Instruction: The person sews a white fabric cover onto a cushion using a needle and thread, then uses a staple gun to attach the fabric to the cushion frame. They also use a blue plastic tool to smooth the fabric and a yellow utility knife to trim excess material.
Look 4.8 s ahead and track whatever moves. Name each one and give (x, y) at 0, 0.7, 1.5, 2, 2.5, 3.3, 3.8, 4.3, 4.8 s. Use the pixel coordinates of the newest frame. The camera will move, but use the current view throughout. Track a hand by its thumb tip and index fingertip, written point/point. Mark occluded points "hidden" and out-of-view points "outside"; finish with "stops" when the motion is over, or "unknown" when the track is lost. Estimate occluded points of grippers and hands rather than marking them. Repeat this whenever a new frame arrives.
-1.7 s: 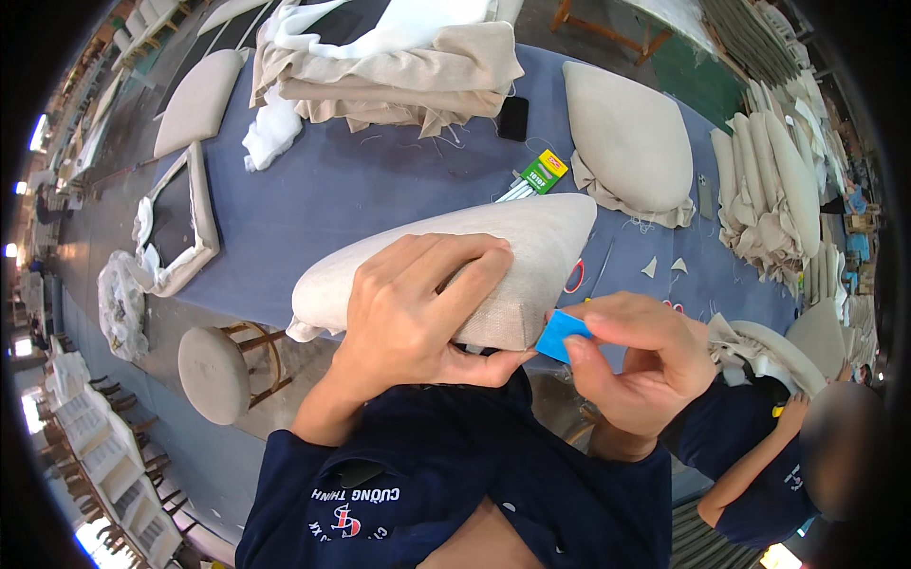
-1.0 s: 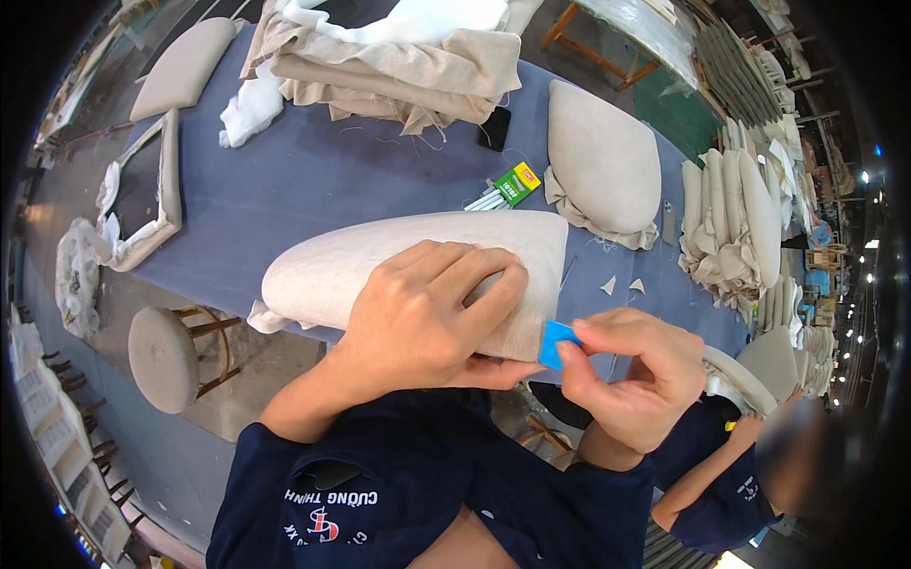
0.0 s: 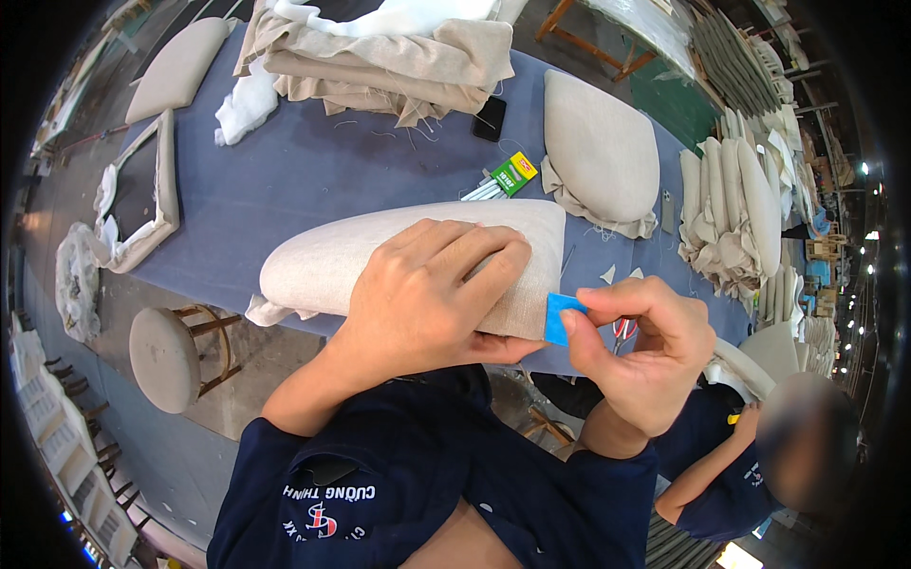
beige fabric-covered seat cushion: (416, 267) (414, 266) (415, 264) (415, 268) (413, 260) (314, 276) (275, 281) (262, 272) (277, 256)
small blue plastic smoothing tool: (564, 320) (567, 316) (567, 313) (565, 319) (631, 280) (517, 227) (499, 247) (483, 250) (454, 155)
left hand: (522, 329)/(517, 253) (516, 327)/(522, 241) (521, 325)/(524, 242) (514, 329)/(525, 249) (472, 316)/(480, 228) (140, 344)/(145, 291) (108, 348)/(119, 293) (98, 332)/(117, 280) (110, 318)/(126, 269)
right hand: (567, 314)/(585, 296) (571, 312)/(590, 295) (568, 309)/(589, 292) (566, 312)/(588, 297) (629, 275)/(653, 251) (520, 231)/(525, 218) (502, 241)/(503, 239) (487, 244)/(488, 241) (465, 162)/(462, 156)

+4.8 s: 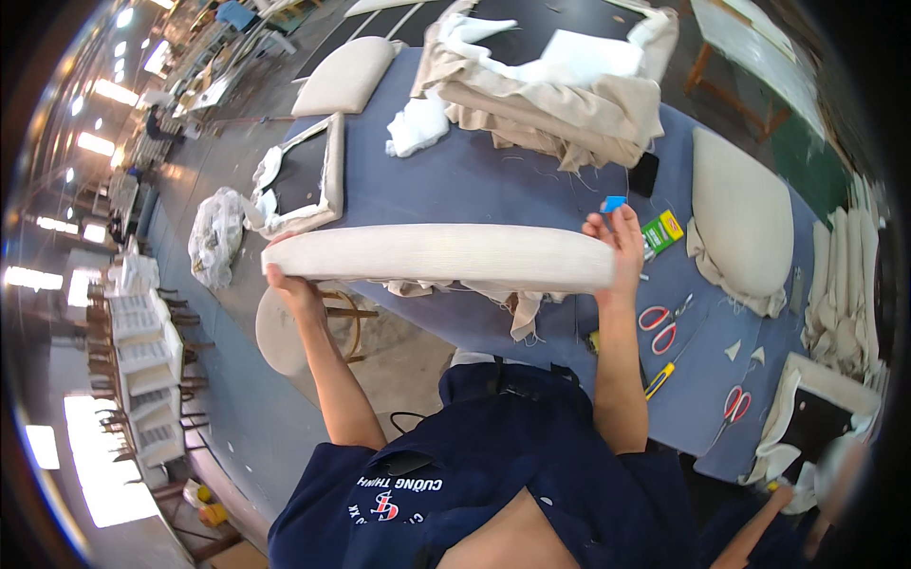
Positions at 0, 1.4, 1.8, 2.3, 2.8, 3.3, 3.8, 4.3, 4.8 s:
beige fabric-covered seat cushion: (444, 259) (474, 290) (483, 259) (493, 256) (504, 274) (507, 297) (500, 309) (500, 303) (500, 301)
small blue plastic smoothing tool: (613, 205) (647, 209) (634, 218) (697, 253) (640, 253) (631, 322) (630, 342) stops
left hand: (265, 264)/(290, 231) (374, 340)/(335, 270) (410, 294)/(356, 240) (532, 267)/(523, 203) (578, 278)/(581, 214) (583, 329)/(596, 260) (590, 355)/(602, 282) (595, 362)/(611, 283) (598, 361)/(614, 287)
right hand: (622, 213)/(620, 207) (654, 213)/(652, 206) (638, 220)/(631, 217) (706, 257)/(707, 242) (653, 255)/(661, 242) (645, 316)/(656, 304) (640, 333)/(656, 324) (641, 336)/(656, 325) (646, 342)/(652, 327)

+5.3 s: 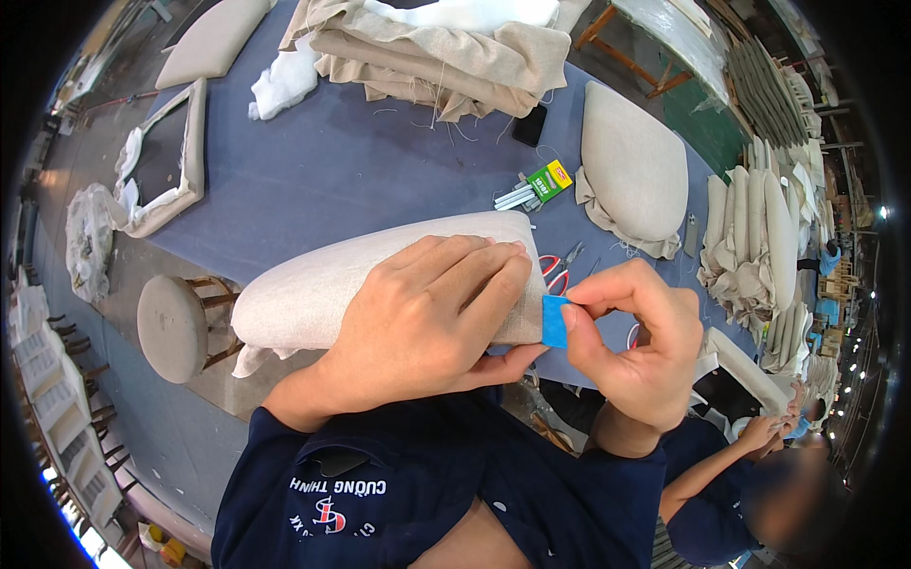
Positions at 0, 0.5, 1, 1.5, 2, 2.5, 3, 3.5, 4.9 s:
beige fabric-covered seat cushion: (387, 286) (389, 290) (394, 295) (397, 299) (390, 295) (383, 283) (299, 218) (423, 217) (435, 218)
small blue plastic smoothing tool: (557, 321) (558, 328) (560, 338) (571, 350) (597, 327) (531, 269) (513, 253) stops
left hand: (511, 336)/(528, 258) (508, 335)/(524, 257) (523, 353)/(540, 278) (540, 371)/(547, 295) (526, 364)/(529, 289) (293, 404)/(265, 277) (123, 296)/(124, 243) (403, 352)/(425, 302) (481, 360)/(498, 328)
right hand: (565, 314)/(577, 296) (561, 307)/(579, 299) (574, 323)/(590, 314) (585, 343)/(601, 333) (616, 304)/(628, 299) (536, 260)/(534, 262) (558, 279)/(564, 274) (487, 263)/(492, 249) (516, 355)/(533, 329)

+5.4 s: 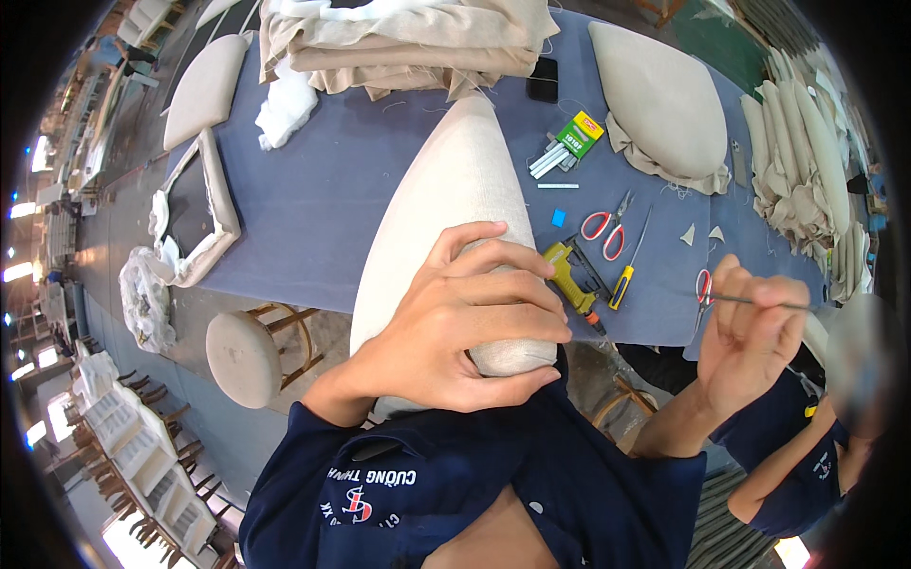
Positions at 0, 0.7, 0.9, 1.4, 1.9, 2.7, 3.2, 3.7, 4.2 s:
beige fabric-covered seat cushion: (448, 242) (476, 237) (466, 235) (459, 253) (461, 252) (456, 247) (445, 238) (434, 233) (431, 234)
thin metal needle tool: (757, 302) (617, 209) (583, 239) (565, 364) (556, 360) (551, 357) (533, 358) (515, 353) (513, 349)
left hand: (537, 374)/(560, 339) (524, 374)/(546, 339) (524, 372)/(545, 340) (534, 379)/(550, 345) (540, 377)/(554, 341) (539, 374)/(563, 335) (523, 372)/(544, 330) (513, 369)/(532, 326) (510, 366)/(526, 328)
right hand: (768, 343)/(741, 298) (625, 268)/(616, 197) (598, 271)/(580, 255) (566, 374)/(579, 349) (571, 369)/(584, 353) (560, 368)/(580, 365) (533, 359)/(551, 355) (518, 349)/(539, 349) (511, 348)/(533, 345)

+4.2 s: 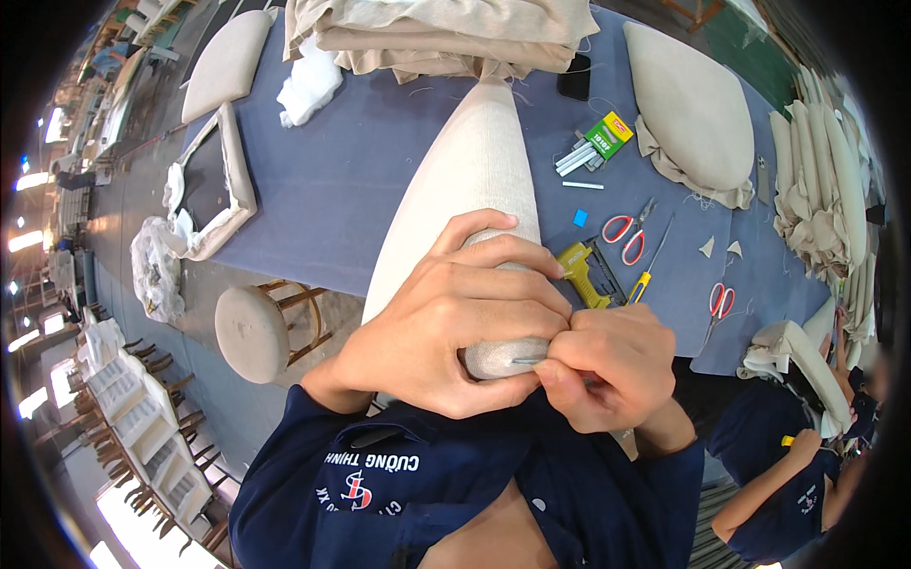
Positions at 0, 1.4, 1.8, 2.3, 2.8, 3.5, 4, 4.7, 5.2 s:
beige fabric-covered seat cushion: (460, 235) (344, 248) (333, 240) (330, 239) (353, 265) (360, 269) (365, 267) (367, 273) (377, 270)
small blue plastic smoothing tool: (579, 218) (579, 218) (586, 216) (570, 160) (135, 482) (199, 441) (256, 406) (314, 383) (385, 346)
thin metal needle tool: (534, 360) (609, 210) hidden hidden hidden hidden hidden hidden hidden
left hand: (529, 375)/(548, 338) (256, 435)/(272, 391) (315, 360)/(288, 322) (399, 213)/(309, 188) (480, 233)/(398, 173) (489, 247)/(434, 176) (492, 249)/(429, 178) (490, 245)/(438, 177) (517, 245)/(467, 174)
right hand: (532, 358)/(554, 358) (612, 220)/(614, 206) (575, 210)/(591, 193) (564, 157)/(569, 156) (477, 198)/(463, 165) (506, 220)/(487, 190) (499, 219)/(483, 186) (516, 216)/(495, 184) (541, 214)/(529, 183)

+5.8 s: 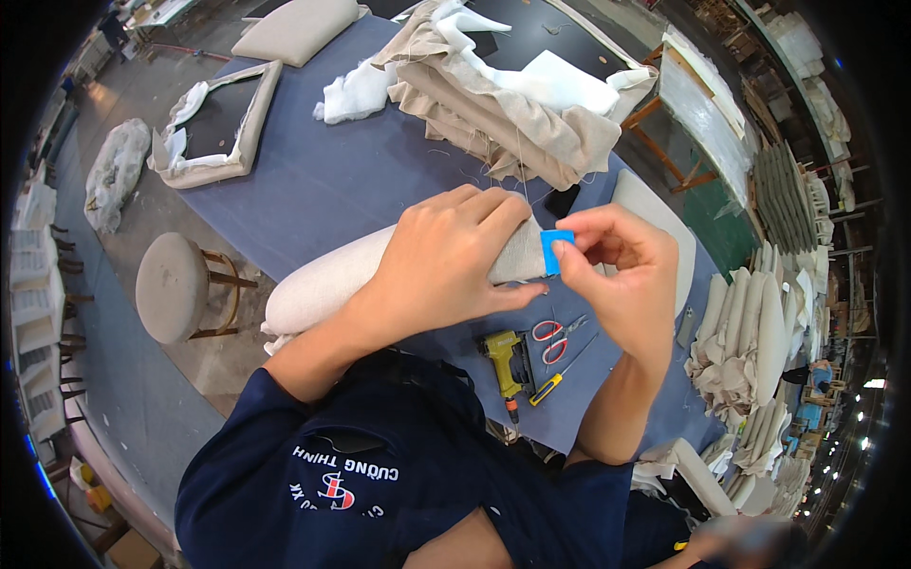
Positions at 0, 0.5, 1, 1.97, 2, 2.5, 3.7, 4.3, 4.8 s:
beige fabric-covered seat cushion: (406, 270) (410, 274) (419, 277) (311, 237) (314, 239) (320, 245) (319, 243) (321, 231) (319, 280)
small blue plastic smoothing tool: (557, 250) (586, 268) (594, 289) (529, 341) stops
left hand: (522, 281)/(523, 218) (550, 292)/(548, 235) (560, 312)/(554, 256) (322, 273)/(268, 225) (327, 275)/(273, 225) (353, 280)/(314, 223) (359, 267)/(300, 206) (171, 257)/(172, 202) (201, 351)/(176, 278)
right hand: (557, 247)/(562, 231) (581, 265)/(586, 247) (589, 288)/(595, 269) (368, 259)/(357, 210) (324, 273)/(307, 218) (326, 284)/(325, 214) (466, 239)/(405, 202) (713, 532)/outside (663, 558)/outside

